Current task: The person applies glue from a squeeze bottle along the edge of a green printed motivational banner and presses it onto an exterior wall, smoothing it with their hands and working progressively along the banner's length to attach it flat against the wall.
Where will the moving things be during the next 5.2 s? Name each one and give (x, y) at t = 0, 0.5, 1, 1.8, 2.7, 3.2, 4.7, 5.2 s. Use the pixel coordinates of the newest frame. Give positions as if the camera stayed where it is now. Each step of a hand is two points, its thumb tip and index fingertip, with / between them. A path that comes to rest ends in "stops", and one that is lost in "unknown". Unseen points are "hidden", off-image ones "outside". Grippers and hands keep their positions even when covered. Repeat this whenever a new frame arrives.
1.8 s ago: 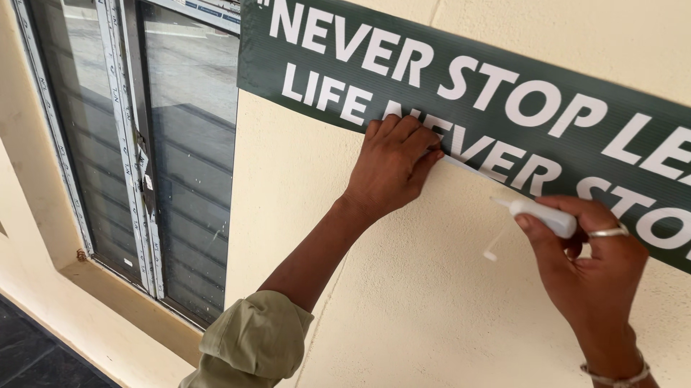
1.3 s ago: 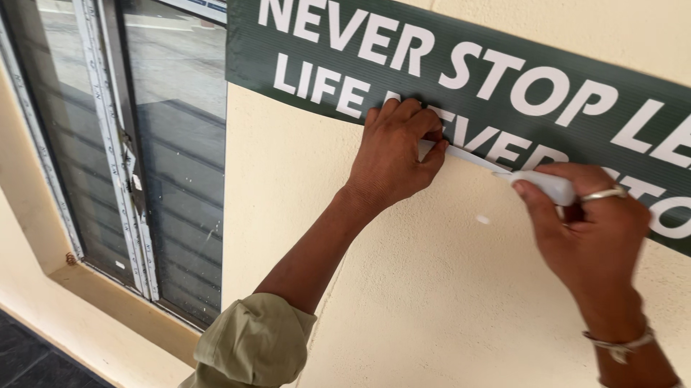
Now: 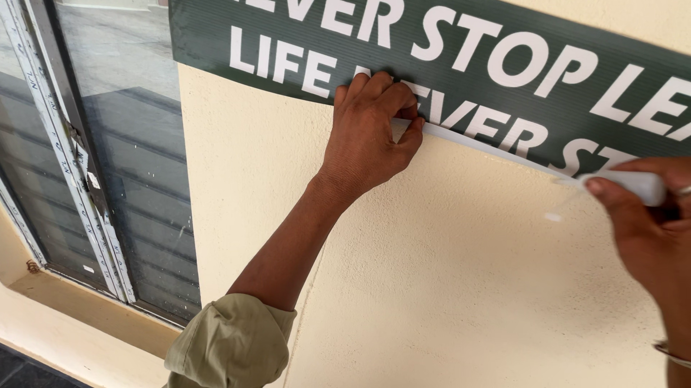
small white glue squeeze bottle: (629, 186) (602, 181) outside (616, 96) (669, 104) (628, 106) (626, 99) (635, 99)
left hand: (414, 127)/(411, 113) (417, 127)/(413, 116) (412, 140)/(417, 130) (587, 100)/(588, 65) (579, 178)/(586, 104) (578, 191)/(584, 106) (558, 159)/(577, 107) (567, 171)/(579, 110)
right hand: (592, 174)/(609, 174) (567, 175)/(588, 162) outside (606, 109)/(635, 96) (644, 104)/(678, 96) (608, 110)/(644, 96) (615, 98)/(647, 89) (622, 100)/(653, 94)

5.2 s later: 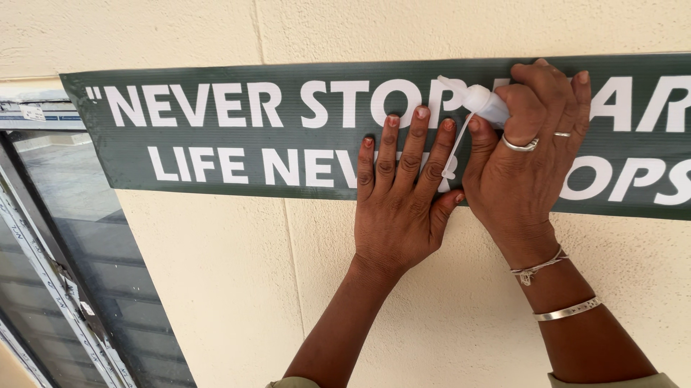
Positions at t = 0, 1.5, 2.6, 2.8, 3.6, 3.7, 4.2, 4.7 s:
left hand: (463, 192)/(450, 128) (455, 183)/(448, 129) (452, 180)/(447, 123) (452, 181)/(448, 124) (451, 182)/(447, 126) (454, 182)/(449, 125) (456, 185)/(446, 124) (463, 191)/(448, 125)
right hand: (476, 109)/(501, 95) (471, 107)/(500, 94) (472, 109)/(499, 91) (467, 112)/(498, 92) (472, 115)/(497, 96) (472, 116)/(499, 97) (478, 122)/(500, 103) (489, 122)/(507, 105)

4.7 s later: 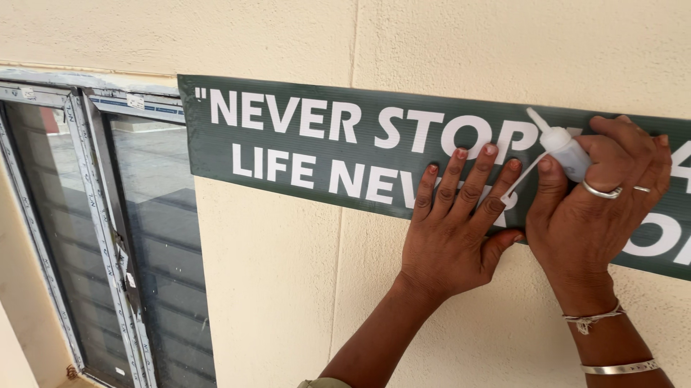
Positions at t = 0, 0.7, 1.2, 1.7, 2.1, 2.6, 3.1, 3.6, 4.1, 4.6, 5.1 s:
small white glue squeeze bottle: (566, 153) (606, 157) (540, 149) (512, 157) (539, 158) (539, 157) (529, 148) (527, 149) (519, 154) stops
left hand: (522, 233)/(515, 168) (510, 223)/(516, 170) (505, 219)/(511, 167) (498, 217)/(499, 166) (497, 228)/(498, 176) (495, 264)/(495, 212) (494, 265)/(492, 213) (495, 267)/(495, 219) (496, 269)/(495, 217) stops
right hand: (556, 171)/(577, 158) (585, 156)/(611, 152) (525, 151)/(549, 134) (499, 158)/(521, 147) (522, 160)/(544, 150) (524, 158)/(545, 148) (515, 145)/(536, 139) (511, 150)/(535, 144) (503, 159)/(529, 151) stops

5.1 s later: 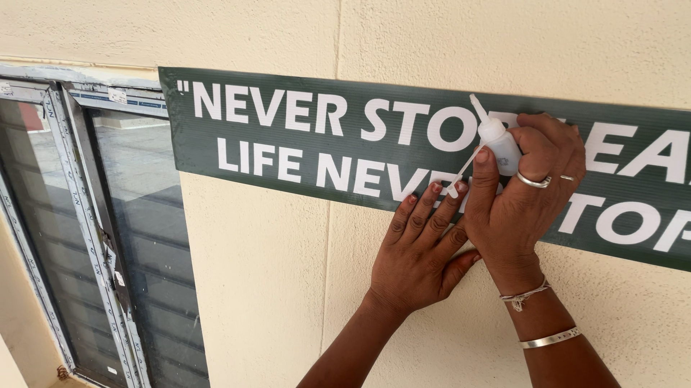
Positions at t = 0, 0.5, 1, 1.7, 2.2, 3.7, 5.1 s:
small white glue squeeze bottle: (500, 144) (506, 143) (508, 143) (567, 155) (552, 163) (340, 198) (271, 188)
left hand: (481, 256)/(480, 206) (481, 255)/(478, 203) (481, 254)/(476, 203) (480, 254)/(473, 199) (479, 254)/(481, 207) (310, 220)/(275, 185) (296, 218)/(273, 184)
right hand: (484, 151)/(508, 142) (492, 144)/(515, 135) (495, 148)/(517, 141) (548, 170)/(576, 137) (534, 171)/(566, 148) (331, 208)/(339, 190) (248, 188)/(261, 180)

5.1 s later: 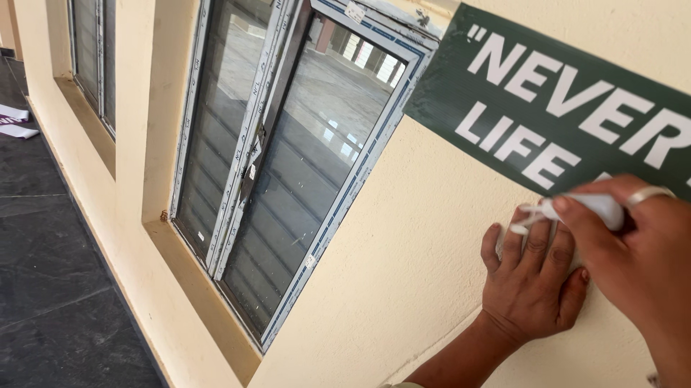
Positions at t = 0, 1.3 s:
small white glue squeeze bottle: (591, 211) (650, 253)
left hand: (593, 255)/(572, 202) (583, 275)/(585, 249)
right hand: (559, 197)/(571, 194) (625, 257)/(633, 254)

